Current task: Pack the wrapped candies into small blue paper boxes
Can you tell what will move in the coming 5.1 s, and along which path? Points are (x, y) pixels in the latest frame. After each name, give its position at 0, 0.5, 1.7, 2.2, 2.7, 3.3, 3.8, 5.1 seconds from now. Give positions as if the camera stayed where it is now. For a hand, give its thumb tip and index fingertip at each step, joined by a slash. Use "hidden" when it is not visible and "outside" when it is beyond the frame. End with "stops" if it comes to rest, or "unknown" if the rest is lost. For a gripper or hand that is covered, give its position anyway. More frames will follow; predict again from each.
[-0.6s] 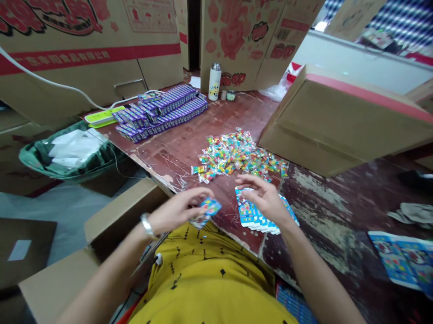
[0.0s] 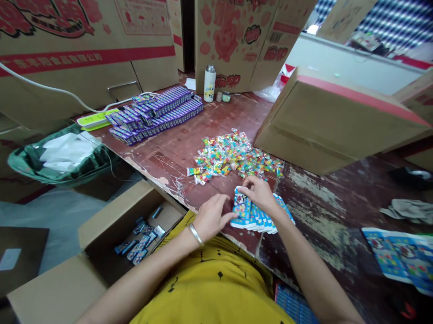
small blue paper box: (240, 207) (233, 198) (234, 208) (232, 210) (229, 209) (169, 168) (215, 191) (228, 201)
colorful wrapped candy: hidden hidden hidden hidden hidden (193, 172) (222, 170) hidden
left hand: (239, 217)/(234, 202) (239, 206)/(243, 191) (231, 208)/(233, 190) (229, 204)/(227, 189) (226, 205)/(230, 187) (171, 176)/(164, 166) (214, 199)/(215, 186) (229, 205)/(223, 185)
right hand: (239, 189)/(245, 189) (241, 200)/(239, 189) (240, 196)/(239, 196) (237, 196)/(240, 194) (235, 192)/(235, 195) (207, 181)/(198, 178) (231, 168)/(231, 168) (231, 189)/(235, 188)

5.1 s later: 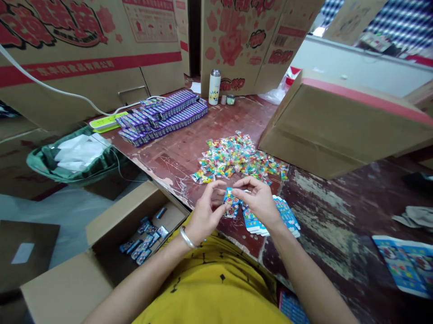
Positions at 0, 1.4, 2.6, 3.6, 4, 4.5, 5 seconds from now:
small blue paper box: (252, 221) (246, 201) (239, 211) (231, 214) (216, 213) (186, 180) (223, 192)
colorful wrapped candy: hidden hidden hidden hidden hidden (216, 181) (227, 179)
left hand: (232, 207)/(227, 187) (249, 215)/(242, 195) (237, 211)/(239, 194) (230, 209)/(233, 189) (214, 208)/(207, 201) (190, 189)/(191, 179) (222, 203)/(223, 192)
right hand: (234, 191)/(238, 190) (253, 183)/(258, 190) (245, 200)/(246, 197) (237, 193)/(240, 198) (224, 189)/(222, 188) (216, 183)/(217, 181) (230, 179)/(234, 183)

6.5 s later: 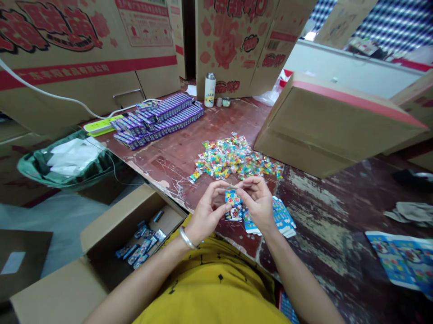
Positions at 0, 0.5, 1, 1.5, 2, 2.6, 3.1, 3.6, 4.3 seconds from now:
small blue paper box: hidden (252, 221) (250, 215) (250, 211) (244, 197) (236, 200) (239, 202) (238, 211) (231, 209)
right hand: (239, 192)/(244, 185) (234, 195)/(237, 193) (239, 196)/(234, 201) (247, 208)/(246, 192) (254, 181)/(254, 188) (247, 198)/(250, 195) (244, 196)/(245, 186) (243, 194)/(249, 192) (237, 196)/(238, 196)

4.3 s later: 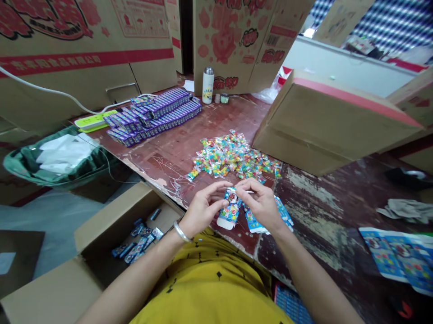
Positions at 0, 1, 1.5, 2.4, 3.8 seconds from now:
small blue paper box: (230, 208) (188, 172) (227, 190) (231, 197) (228, 205)
colorful wrapped candy: hidden (205, 171) (231, 178) hidden hidden
left hand: (230, 204)/(233, 187) (190, 183)/(188, 173) (228, 201)/(226, 192) (235, 204)/(231, 185) (231, 205)/(231, 190)
right hand: (236, 195)/(237, 195) (211, 179)/(210, 179) (239, 174)/(234, 172) (234, 191)/(234, 182) (234, 195)/(234, 196)

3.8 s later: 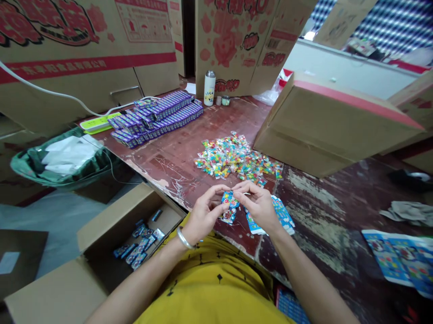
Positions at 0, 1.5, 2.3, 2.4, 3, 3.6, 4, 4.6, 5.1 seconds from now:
small blue paper box: (254, 222) (245, 202) (241, 205) (239, 205) (227, 215) (231, 203) (231, 211) (226, 212) (216, 213)
left hand: (232, 206)/(232, 191) (249, 219)/(239, 188) (246, 210)/(247, 190) (242, 205)/(243, 187) (232, 225)/(242, 211) (233, 203)/(227, 191) (230, 210)/(233, 198) (227, 208)/(226, 191) (218, 208)/(223, 198)
right hand: (236, 196)/(236, 197) (245, 176)/(247, 182) (246, 180)/(245, 183) (244, 183)/(240, 183) (238, 217)/(236, 210) (239, 201)/(237, 197) (239, 200)/(237, 202) (232, 196)/(235, 198) (231, 199)/(226, 206)

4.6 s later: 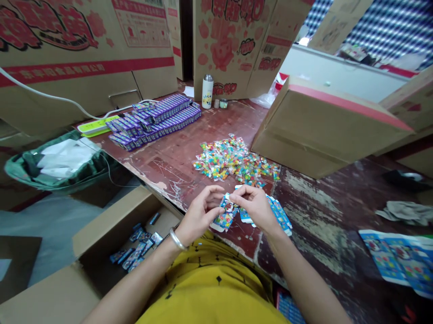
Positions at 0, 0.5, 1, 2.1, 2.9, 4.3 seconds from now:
small blue paper box: (225, 214) (214, 215) hidden hidden hidden hidden
small blue paper box: hidden hidden (245, 209) (243, 197) (228, 198) (229, 208)
left hand: (226, 210)/(224, 193) (217, 210)/(221, 200) (191, 209)/(197, 207) (246, 213)/(238, 187) (231, 203)/(236, 198) (229, 205)/(228, 191)
right hand: (230, 197)/(234, 199) (229, 201)/(225, 208) (225, 172)/(225, 175) (248, 185)/(252, 190) (238, 203)/(245, 187) (237, 194)/(239, 194)

